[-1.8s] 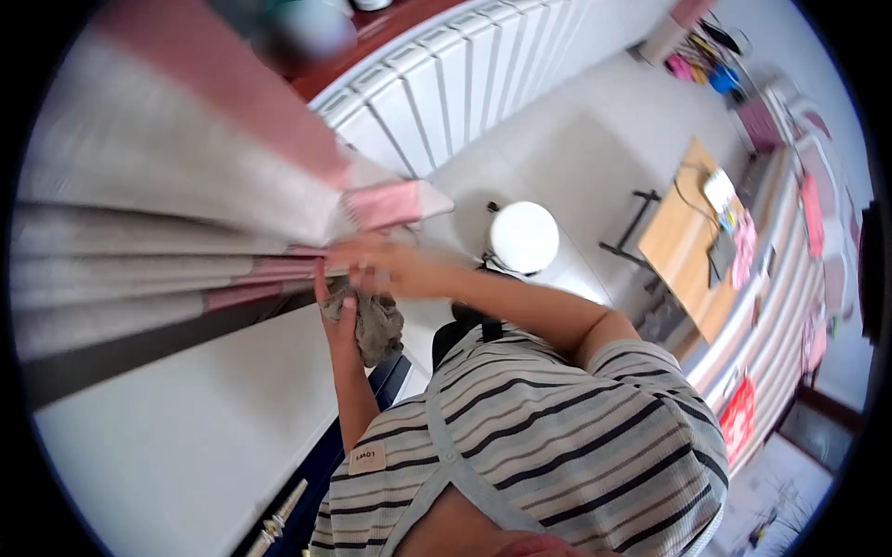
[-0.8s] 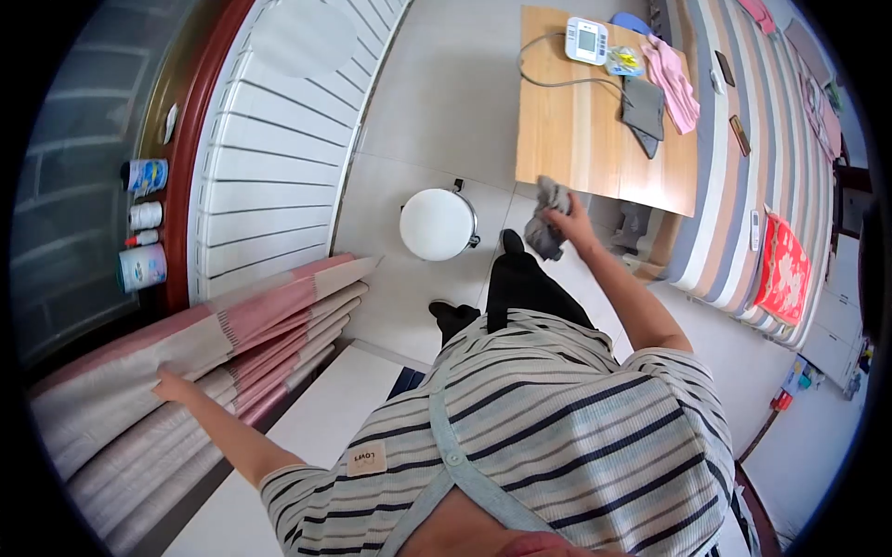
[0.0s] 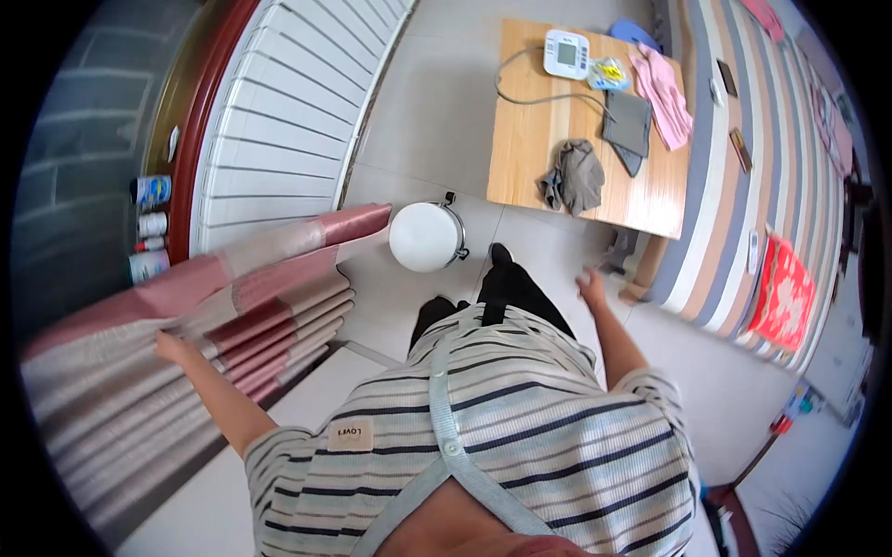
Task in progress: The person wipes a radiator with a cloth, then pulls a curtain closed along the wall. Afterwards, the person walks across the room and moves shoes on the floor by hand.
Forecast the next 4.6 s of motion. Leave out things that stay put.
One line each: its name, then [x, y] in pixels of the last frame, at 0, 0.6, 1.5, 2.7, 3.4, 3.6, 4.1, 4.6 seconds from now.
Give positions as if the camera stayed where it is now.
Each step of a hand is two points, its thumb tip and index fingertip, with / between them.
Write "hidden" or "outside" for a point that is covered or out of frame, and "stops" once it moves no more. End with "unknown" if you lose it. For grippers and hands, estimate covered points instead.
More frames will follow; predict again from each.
pink and cream curtain: [188, 355] [166, 326] [153, 178] [170, 27] outside outside [260, 45] [284, 76]
left hand: [159, 326]/[163, 326] [143, 252]/[147, 247] [150, 76]/[158, 73] outside unknown
right hand: [575, 278]/[584, 265] [621, 277]/[623, 269] [172, 20]/[170, 15] unknown

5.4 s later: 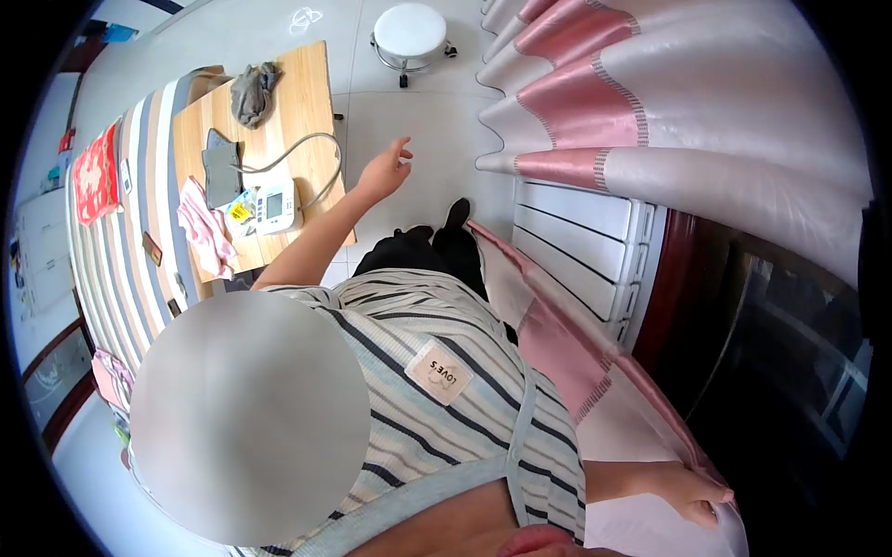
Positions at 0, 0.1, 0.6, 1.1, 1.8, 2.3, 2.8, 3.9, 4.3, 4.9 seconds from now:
pink and cream curtain: [620, 418] [632, 407] [750, 309] hidden hidden hidden hidden hidden hidden hidden
left hand: [407, 167]/[409, 139] [409, 165]/[410, 137] [464, 110]/[466, 90] [475, 50]/[478, 37] [515, 55]/[528, 47] [492, 46]/[498, 35] [573, 68]/[591, 63] [353, 112]/[351, 106] [377, 113]/[373, 108] [437, 177]/[430, 184]

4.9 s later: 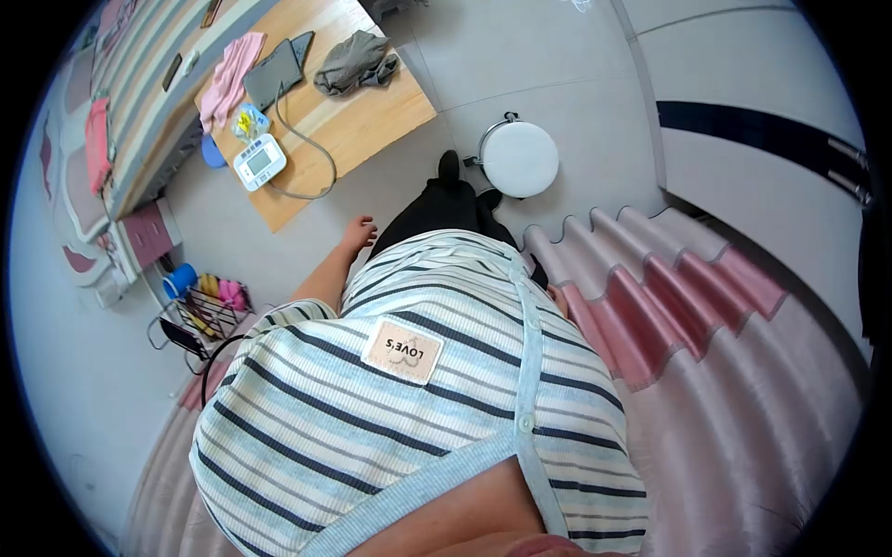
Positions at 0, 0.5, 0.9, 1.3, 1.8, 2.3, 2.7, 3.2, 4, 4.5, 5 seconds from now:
gray cloth: [355, 64] [355, 64] [355, 64] [355, 64] [355, 64] [355, 64] [355, 64] [355, 64] [355, 64] [405, 252] [413, 135]
small wooden table: [314, 104] [314, 104] [314, 104] [314, 104] [314, 102] [318, 100] [305, 103] [305, 174] [274, 219] [257, 178] [257, 178]
left hand: [374, 225]/[372, 217] [385, 197]/[385, 191] [369, 213]/[370, 210] [380, 198]/[383, 194] [368, 170]/[373, 178] [345, 190]/[355, 189] [327, 200]/[340, 197] [340, 274]/[348, 268] [368, 277]/[348, 300] [403, 251]/[382, 249] [380, 113]/[368, 120]
right hand: [542, 289]/[544, 281] [580, 247]/[580, 239] [605, 209]/[603, 204] [616, 134]/[613, 128] [496, 7]/[497, 4] outside outside [425, 104]/[432, 47] [453, 151]/[428, 103] [528, 54]/[513, 41] [658, 81]/[650, 70]

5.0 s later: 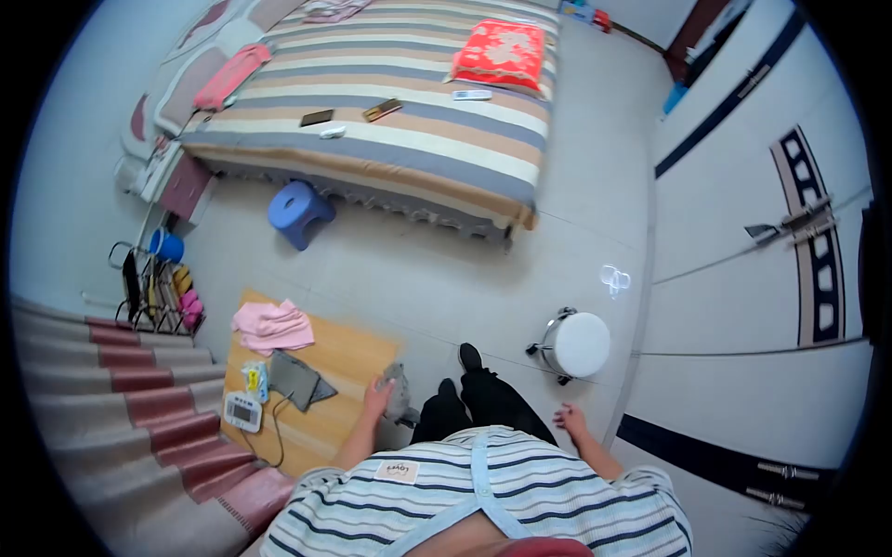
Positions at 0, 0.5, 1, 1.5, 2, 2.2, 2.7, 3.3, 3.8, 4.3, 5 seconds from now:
gray cloth: [396, 394] [414, 398] [491, 302] [488, 228] [513, 198] [520, 198] [512, 176] [556, 79] [572, 66] [577, 64] [581, 33]
left hand: [389, 382]/[379, 378] [395, 377]/[379, 373] [471, 288]/[454, 286] [474, 224]/[459, 223] [501, 196]/[484, 194] [504, 195]/[487, 195] [490, 175]/[476, 176] [545, 88]/[537, 93] [563, 66]/[555, 70] [550, 67]/[538, 71] [564, 38]/[554, 43]
right hand: [559, 413]/[559, 404] [562, 463]/[558, 466] [616, 435]/[614, 433] [628, 360]/[626, 359] [600, 386]/[598, 384] [615, 371]/[613, 370] [667, 283]/[664, 284] [654, 204]/[653, 208] [638, 223]/[635, 227] [680, 89]/[677, 89] outside

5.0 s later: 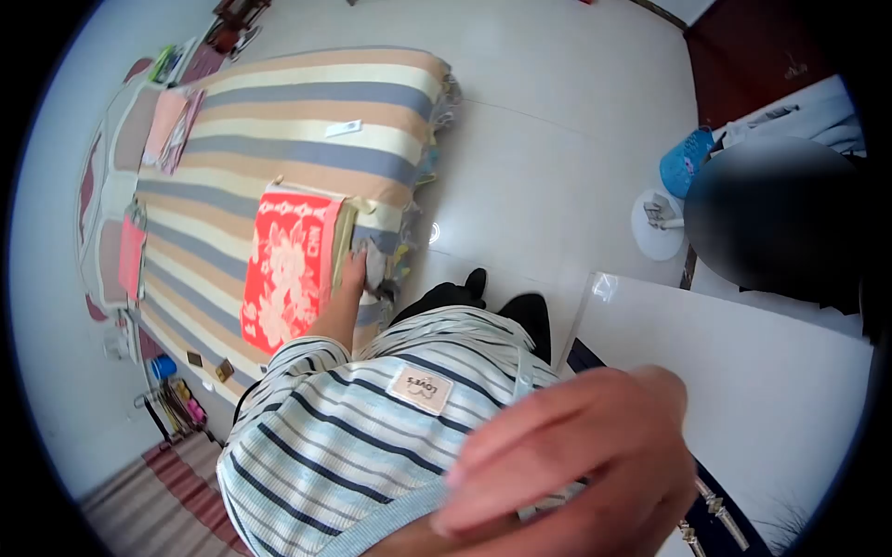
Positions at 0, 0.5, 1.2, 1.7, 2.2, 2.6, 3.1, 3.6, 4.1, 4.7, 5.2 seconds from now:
gray cloth: [375, 269] [407, 172] [424, 28] [402, 8] [365, 22] outside [282, 16] [222, 18] outside stops
left hand: [363, 252]/[356, 251] [389, 155]/[380, 165] [407, 20]/[401, 32] [380, 2]/[377, 15] [349, 22]/[352, 32] outside [269, 20]/[275, 26] [212, 20]/[215, 28] outside outside [221, 14]/[225, 15]
right hand: outside [662, 38]/[658, 36] [581, 31]/[587, 41] outside outside outside outside outside outside outside outside

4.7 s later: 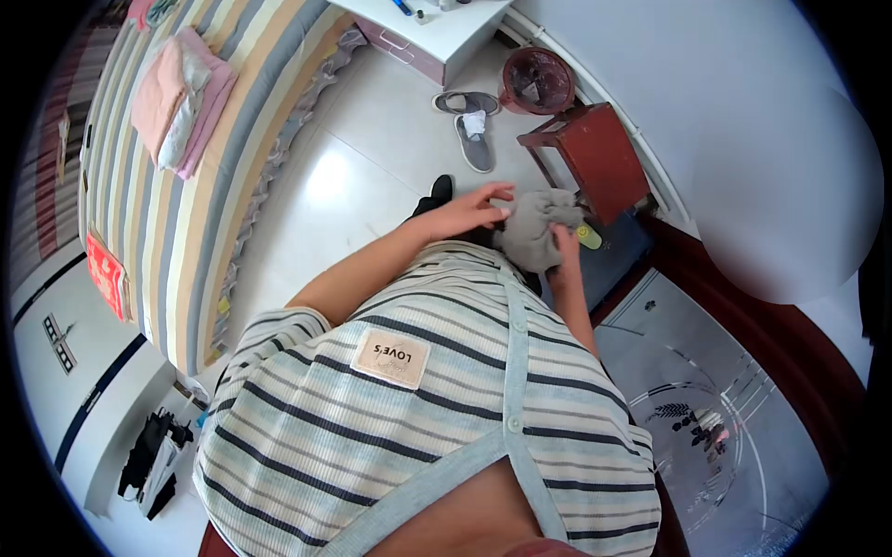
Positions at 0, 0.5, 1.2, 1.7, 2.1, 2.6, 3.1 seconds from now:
gray cloth: [537, 227] [547, 216] [437, 206] [439, 198] [444, 205] [446, 215] [444, 184]
white socks: [474, 124] [474, 124] [474, 124] [465, 120] [453, 127] [427, 32] hidden
left hand: [501, 211]/[508, 188] [320, 227]/[320, 229] [429, 196]/[432, 198] [433, 194]/[437, 194] [436, 199]/[441, 199] [436, 207]/[441, 207] [433, 177]/[444, 180]
right hand: [549, 224]/[546, 213] [558, 210]/[560, 196] [488, 150]/[486, 144] [470, 136]/[469, 131] [461, 122]/[463, 112] [440, 51]/[434, 41] [463, 135]/[469, 133]

